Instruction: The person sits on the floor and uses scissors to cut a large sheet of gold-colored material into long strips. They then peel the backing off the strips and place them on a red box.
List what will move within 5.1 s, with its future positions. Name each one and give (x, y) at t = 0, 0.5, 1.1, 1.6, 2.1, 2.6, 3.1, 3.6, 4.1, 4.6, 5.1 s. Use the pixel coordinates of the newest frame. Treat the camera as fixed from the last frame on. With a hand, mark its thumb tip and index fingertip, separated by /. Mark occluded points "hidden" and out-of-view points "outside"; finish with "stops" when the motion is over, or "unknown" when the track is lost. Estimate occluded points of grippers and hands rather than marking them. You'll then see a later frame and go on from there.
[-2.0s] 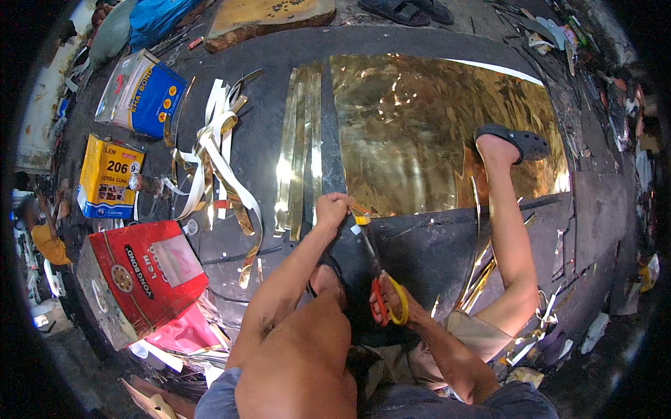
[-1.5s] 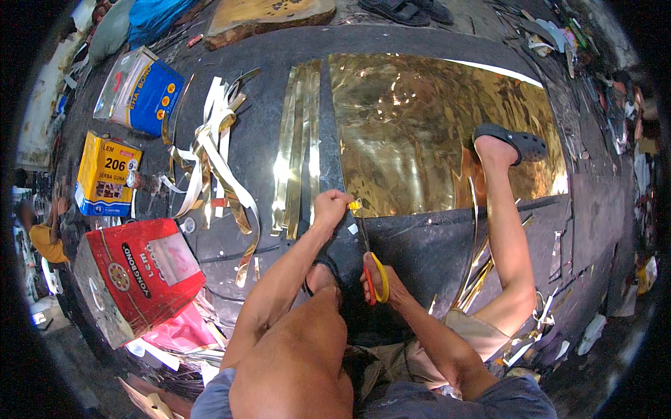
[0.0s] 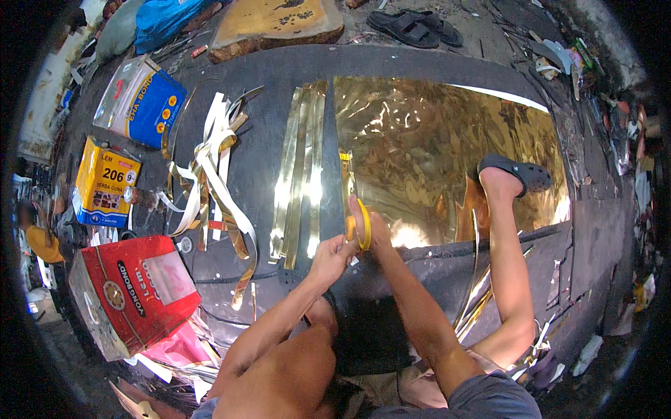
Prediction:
scissors with red and yellow handles: (353, 199) (347, 142) (346, 90) (359, 103) (393, 292) (378, 291) (376, 281) (375, 278) (369, 235) (366, 190) (358, 136)
large gold foil sheet: (449, 159) (450, 157) (463, 160) (463, 160) (460, 169) (457, 169) (457, 167) (458, 167) (456, 163) (455, 157) (460, 158)
gold foil strip: hidden (345, 188) (338, 169) (312, 170) hidden hidden hidden hidden hidden hidden hidden
left hand: (355, 244)/(352, 254) (352, 248)/(347, 262) (337, 262)/(335, 268) (297, 248)/(280, 237) (357, 231)/(357, 230) (358, 227)/(359, 232) (365, 239)/(356, 249) (366, 240)/(360, 252) (365, 240)/(364, 250) (366, 240)/(364, 251) (363, 247)/(357, 259)
right hand: (350, 203)/(352, 219) (346, 136)/(346, 166) (341, 84)/(343, 107) (362, 100)/(358, 131) (394, 293)/(384, 317) (375, 292)/(372, 317) (373, 283)/(372, 307) (370, 282)/(373, 310) (368, 242)/(369, 269) (358, 199)/(361, 205) (355, 133)/(353, 160)

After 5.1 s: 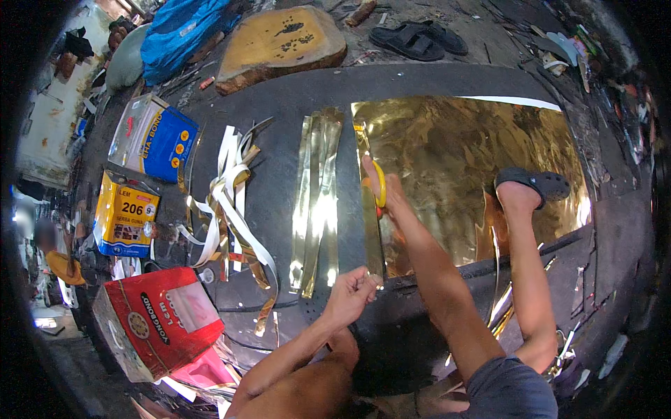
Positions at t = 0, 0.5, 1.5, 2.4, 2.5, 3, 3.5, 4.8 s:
scissors with red and yellow handles: (370, 162) (363, 119) (422, 294) (408, 304) (407, 303) (405, 301) (398, 262) (373, 118)
large gold foil sheet: (473, 181) (476, 176) (479, 180) (480, 182) (480, 181) (481, 181) (479, 183) (490, 178)
gold foil strip: (370, 215) (365, 200) (336, 204) stops
left hand: (380, 277)/(374, 289) (374, 284)/(367, 298) (386, 255)/(377, 252) (396, 259)/(394, 268) (398, 263)/(396, 270) (395, 264)/(396, 271) (396, 265)/(395, 275) (385, 281)/(386, 292)
right hand: (366, 160)/(368, 187) (358, 111)/(361, 123) (428, 293)/(414, 318) (406, 308)/(403, 330) (403, 308)/(403, 330) (399, 305)/(404, 328) (397, 267)/(396, 292) (365, 113)/(371, 143)

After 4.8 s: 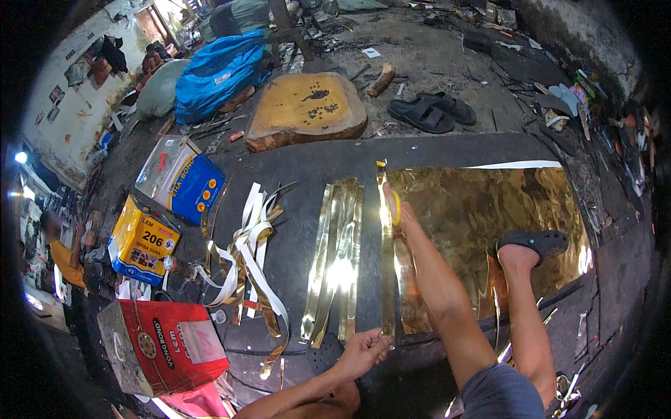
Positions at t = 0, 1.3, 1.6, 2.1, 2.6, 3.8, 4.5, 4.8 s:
scissors with red and yellow handles: (388, 190) (431, 368) (392, 381) (375, 367) (375, 359) (374, 325) (372, 252) (369, 201)
large gold foil sheet: (489, 244) (479, 244) (467, 252) stops
left hand: (390, 336)/(391, 346) (381, 296)/(380, 296) (370, 307)/(366, 316) (371, 307)/(365, 317) (371, 323)/(368, 327) (370, 323)/(369, 332) (365, 332)/(359, 342) (360, 339)/(353, 349)
right hand: (382, 185)/(385, 212) (441, 372)/(417, 393) (395, 384)/(382, 405) (373, 371)/(366, 390) (370, 363)/(369, 383) (369, 333)/(370, 354) (368, 252)/(372, 271) (364, 198)/(370, 226)

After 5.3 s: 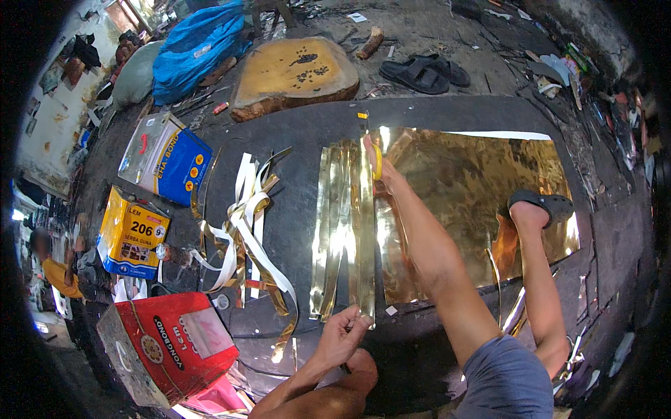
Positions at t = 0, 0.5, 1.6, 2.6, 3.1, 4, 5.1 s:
scissors with red and yellow handles: (370, 145) (395, 179) (404, 329) (399, 322) (398, 312) (383, 195) (382, 151)
gold foil strip: hidden hidden hidden hidden hidden (384, 241) (358, 234)
left hand: (371, 316)/(363, 330) (361, 300)/(346, 281) (389, 281)/(384, 288) (391, 292)/(383, 300) (393, 292)/(387, 302) (393, 301)/(387, 314) (351, 309)/(339, 297)
right hand: (364, 139)/(367, 170) (394, 178)/(390, 205) (400, 332)/(398, 355) (396, 326)/(395, 350) (393, 317)/(395, 344) (379, 196)/(380, 214) (381, 151)/(382, 183)

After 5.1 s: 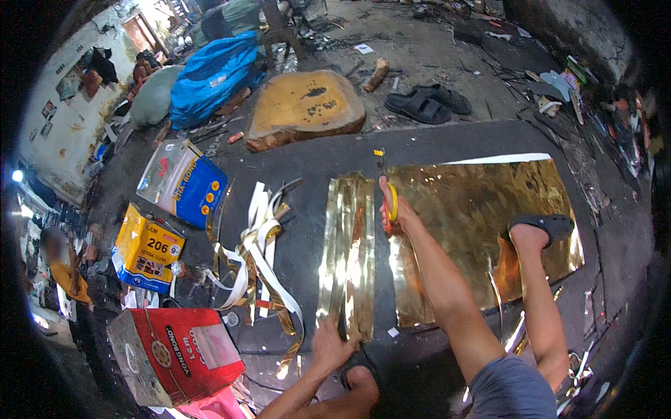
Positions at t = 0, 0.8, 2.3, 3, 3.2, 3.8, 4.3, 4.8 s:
scissors with red and yellow handles: (386, 182) (412, 372) (411, 344) (405, 292) (401, 269) (391, 197) (389, 177) (405, 198)
gold foil strip: hidden hidden hidden hidden hidden (394, 257) (391, 255) (366, 257)
left hand: (354, 330)/(343, 318) (398, 301)/(396, 306) (403, 319)/(399, 328) (404, 319)/(403, 327) (405, 322)/(403, 330) (401, 332)/(394, 341) (392, 340)/(384, 350) (364, 330)/(357, 311)
right hand: (384, 182)/(386, 212) (413, 373)/(405, 395) (405, 350)/(405, 371) (404, 298)/(401, 318) (397, 274)/(401, 294) (388, 193)/(388, 215) (382, 173)/(383, 201) (406, 198)/(403, 227)

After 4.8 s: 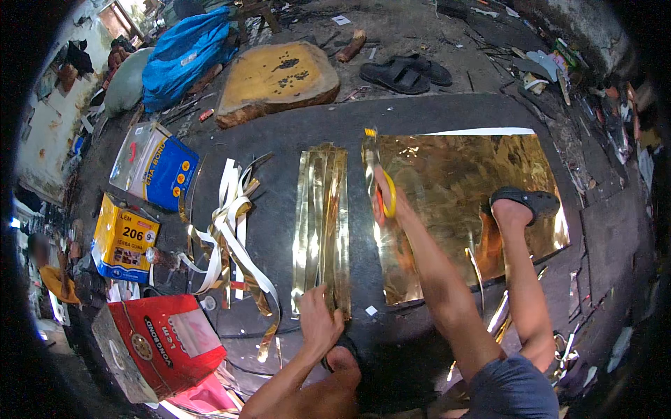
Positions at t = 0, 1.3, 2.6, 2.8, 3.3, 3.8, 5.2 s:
scissors with red and yellow handles: (380, 170) (402, 347) (404, 325) (403, 322) (393, 284) (385, 224) (385, 183)
gold foil strip: hidden hidden hidden hidden hidden (383, 254) (347, 235)
left hand: (342, 309)/(333, 290) (386, 278)/(383, 283) (390, 292)/(385, 296) (389, 293)/(386, 299) (393, 293)/(392, 304) (393, 299)/(391, 309) (339, 311)/(332, 295)
right hand: (380, 170)/(378, 200) (404, 348)/(396, 372) (398, 328)/(400, 353) (397, 325)/(401, 351) (390, 296)/(389, 305) (385, 224)/(381, 240) (378, 189)/(385, 210)

